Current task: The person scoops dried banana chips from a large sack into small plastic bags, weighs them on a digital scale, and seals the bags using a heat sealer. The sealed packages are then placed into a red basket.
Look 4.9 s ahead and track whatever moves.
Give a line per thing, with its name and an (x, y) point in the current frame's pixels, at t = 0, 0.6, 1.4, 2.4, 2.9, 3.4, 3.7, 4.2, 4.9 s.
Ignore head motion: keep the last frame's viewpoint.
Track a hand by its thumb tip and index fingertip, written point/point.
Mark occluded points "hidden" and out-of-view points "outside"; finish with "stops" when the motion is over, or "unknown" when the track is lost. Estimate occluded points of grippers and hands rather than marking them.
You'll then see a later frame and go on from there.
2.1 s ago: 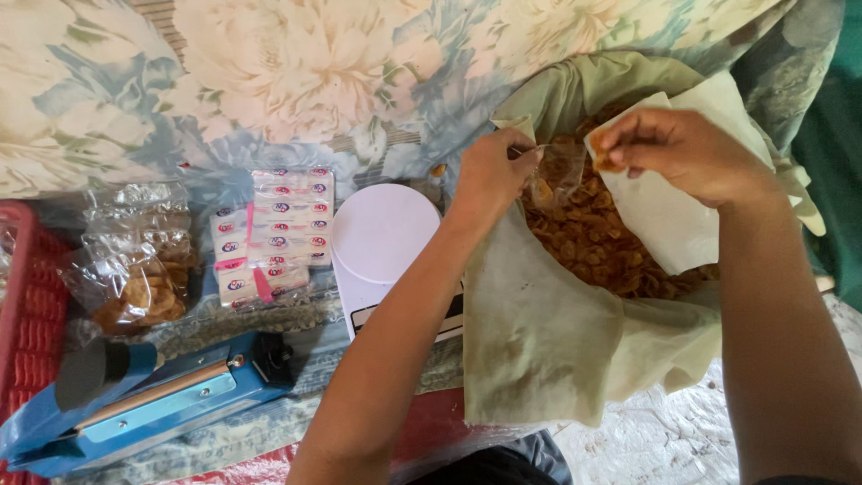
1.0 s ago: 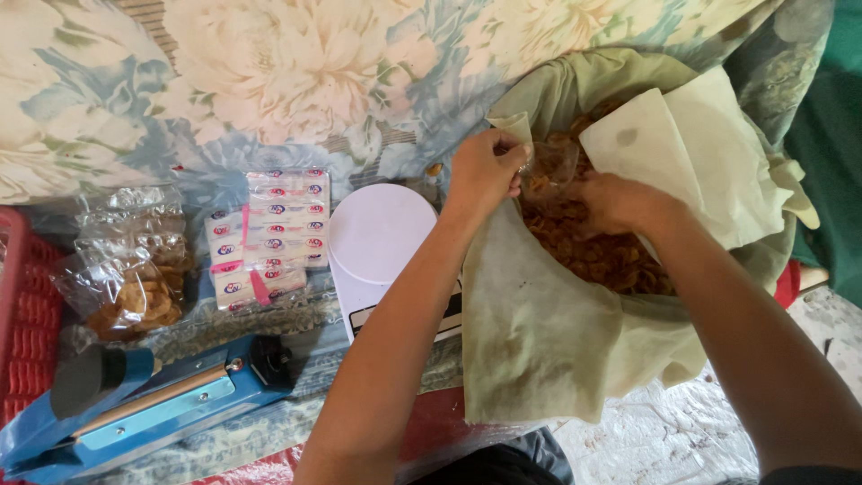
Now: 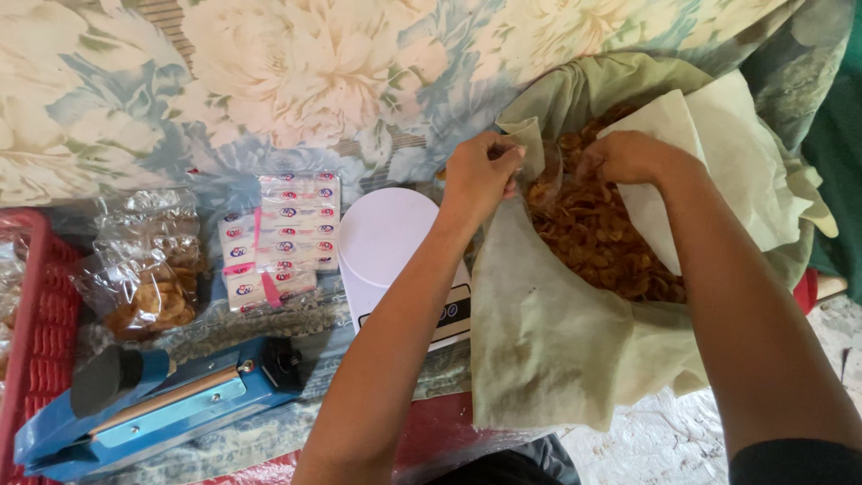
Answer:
pinch of banana chips: hidden hidden hidden hidden hidden (594, 143) (547, 159) hidden hidden
right hand: (604, 175)/(587, 172) (568, 158)/(565, 142) (588, 169)/(582, 163) (597, 155)/(602, 150) (598, 196)/(582, 177) (607, 148)/(598, 139) (554, 158)/(564, 155) (544, 156)/(537, 141) (588, 194)/(580, 186)

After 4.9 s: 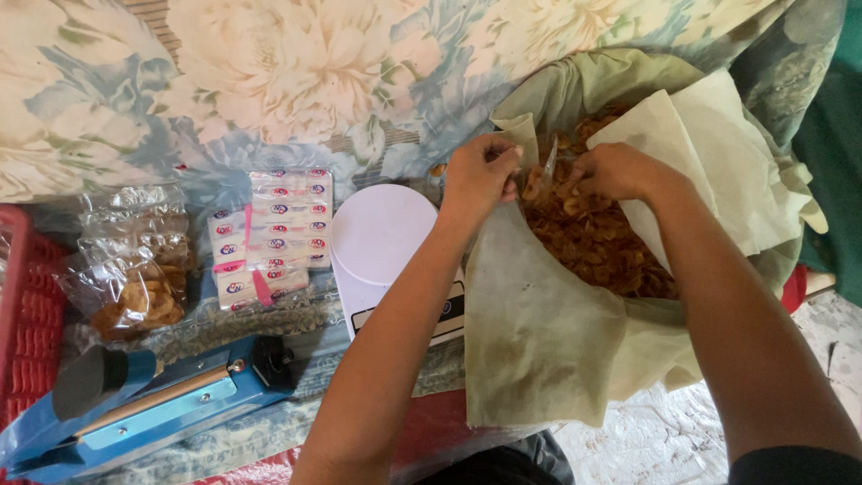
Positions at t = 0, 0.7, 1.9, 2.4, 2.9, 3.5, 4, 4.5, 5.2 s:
small clear plastic bag of banana chips: (537, 179) (534, 179) (533, 183) (539, 177) (514, 157) (391, 197) (366, 253) (382, 247) (394, 240)
left hand: (518, 150)/(517, 152) (517, 151)/(515, 158) (516, 146)/(515, 149) (514, 146)/(512, 148) (439, 135)/(442, 126) (391, 228)/(413, 191) (316, 243)/(332, 230) (310, 275)/(344, 221) (386, 278)/(365, 231)
right hand: (583, 191)/(576, 184) (561, 218)/(561, 193) (540, 147)/(539, 140) (552, 177)/(556, 153) (557, 119)/(562, 108) (457, 196)/(454, 174) (406, 260)/(397, 241) (415, 220)/(412, 208) (425, 223)/(425, 213)

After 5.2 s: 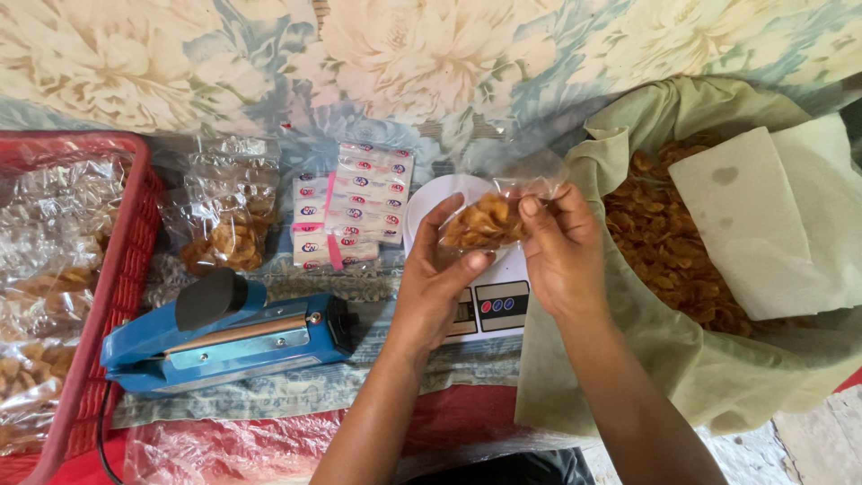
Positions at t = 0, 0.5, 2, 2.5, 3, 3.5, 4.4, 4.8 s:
small clear plastic bag of banana chips: (490, 218) (456, 225) (468, 207) (467, 205) (469, 203) (465, 216) (460, 221) (468, 214)
left hand: (477, 253)/(459, 205) (460, 242)/(438, 205) (421, 215)/(442, 198) (426, 200)/(443, 194) (429, 200)/(439, 195) (439, 212)/(439, 200) (428, 236)/(420, 203) (452, 214)/(436, 181)
right hand: (527, 207)/(527, 198) (489, 233)/(492, 217) (513, 195)/(510, 182) (511, 193)/(507, 187) (508, 196)/(502, 190) (487, 203)/(479, 199) (496, 233)/(489, 203) (589, 188)/(591, 171)

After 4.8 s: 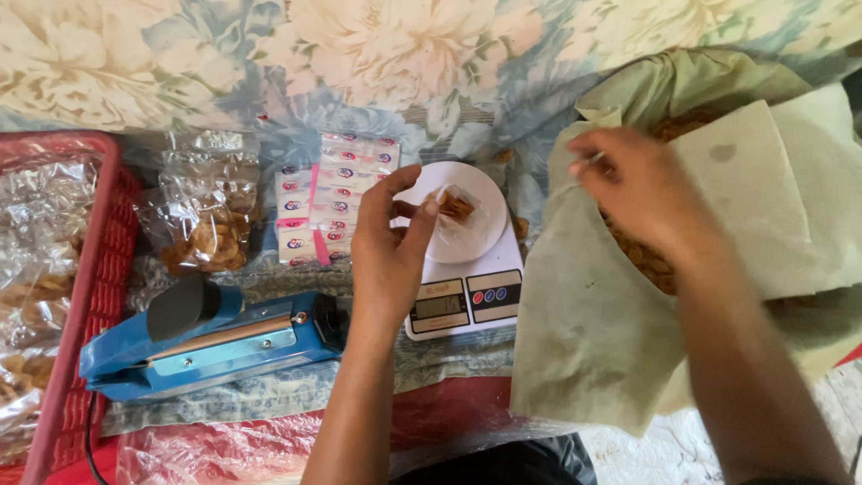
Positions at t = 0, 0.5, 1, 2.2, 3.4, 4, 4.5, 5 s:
left hand: (432, 206)/(415, 172) (531, 228)/(532, 193) (549, 235)/(552, 211) (584, 171)/(580, 151) (657, 160)/(638, 144) (656, 168)/(655, 143) (662, 158)/(657, 138) (670, 179)/(658, 148)
right hand: (575, 171)/(576, 152) (639, 215)/(637, 165) (608, 204)/(594, 142) (630, 198)/(627, 165) (692, 167)/(672, 136) (716, 177)/(694, 156) (680, 199)/(673, 177) (683, 215)/(685, 187)

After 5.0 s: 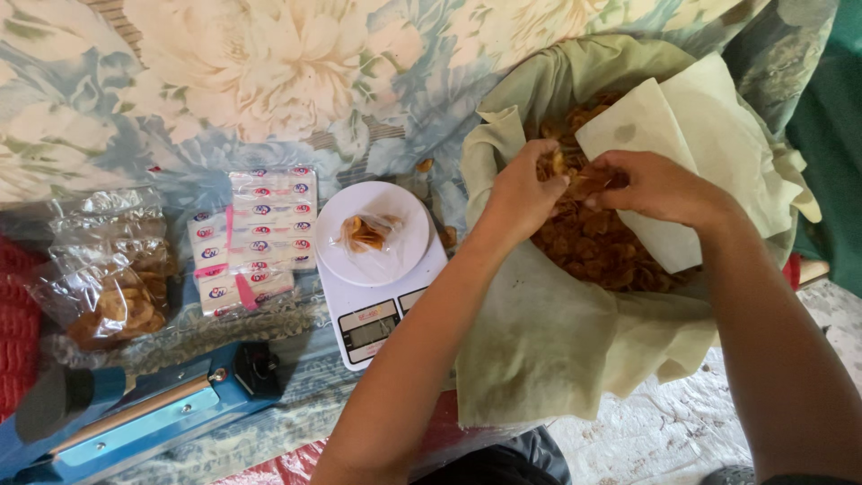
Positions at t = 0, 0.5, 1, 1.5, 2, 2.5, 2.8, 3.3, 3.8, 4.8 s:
small stack of banana chips: (560, 167) (584, 169) (573, 166) (562, 155) (552, 162) (534, 152) (539, 155) (535, 157) (559, 174) hidden
left hand: (567, 175)/(554, 145) (573, 166)/(569, 151) (559, 163)/(553, 153) (553, 160)/(548, 137) (543, 157)/(547, 136) (524, 153)/(524, 131) (531, 156)/(531, 134) (526, 159)/(528, 138) (555, 188)/(564, 161) (354, 274)/(323, 244)
right hand: (589, 205)/(589, 177) (585, 194)/(580, 162) (581, 178)/(567, 165) (582, 181)/(572, 167) (574, 204)/(580, 203) (574, 198)/(572, 197) (557, 160)/(549, 161) (550, 160)/(551, 146) (579, 142)/(577, 141) (377, 256)/(381, 241)

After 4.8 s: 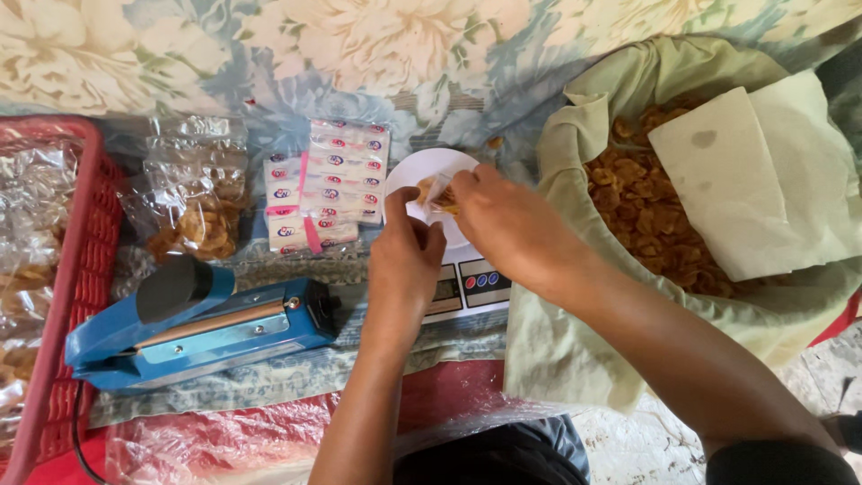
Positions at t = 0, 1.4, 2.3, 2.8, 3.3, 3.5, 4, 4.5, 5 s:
small clear plastic bag of banana chips: (436, 197) (442, 203) (461, 202) (494, 209) stops
pinch of banana chips: hidden hidden hidden (638, 173) (632, 151) (636, 148) (627, 133) (620, 134) hidden
left hand: (436, 228)/(411, 194) (434, 211)/(418, 181) (436, 206)/(416, 175) (439, 199)/(427, 169) (499, 183)/(502, 156) (498, 185)/(500, 160) (479, 182)/(481, 158) (475, 190)/(479, 167) (466, 190)/(470, 171)
right hand: (466, 214)/(473, 199) (475, 159)/(474, 149) (624, 179)/(628, 157) (634, 171)/(633, 172) (641, 141)/(625, 136) (643, 155)/(627, 130) (647, 166)/(637, 145) (626, 134)/(622, 120) (628, 153)/(628, 134)

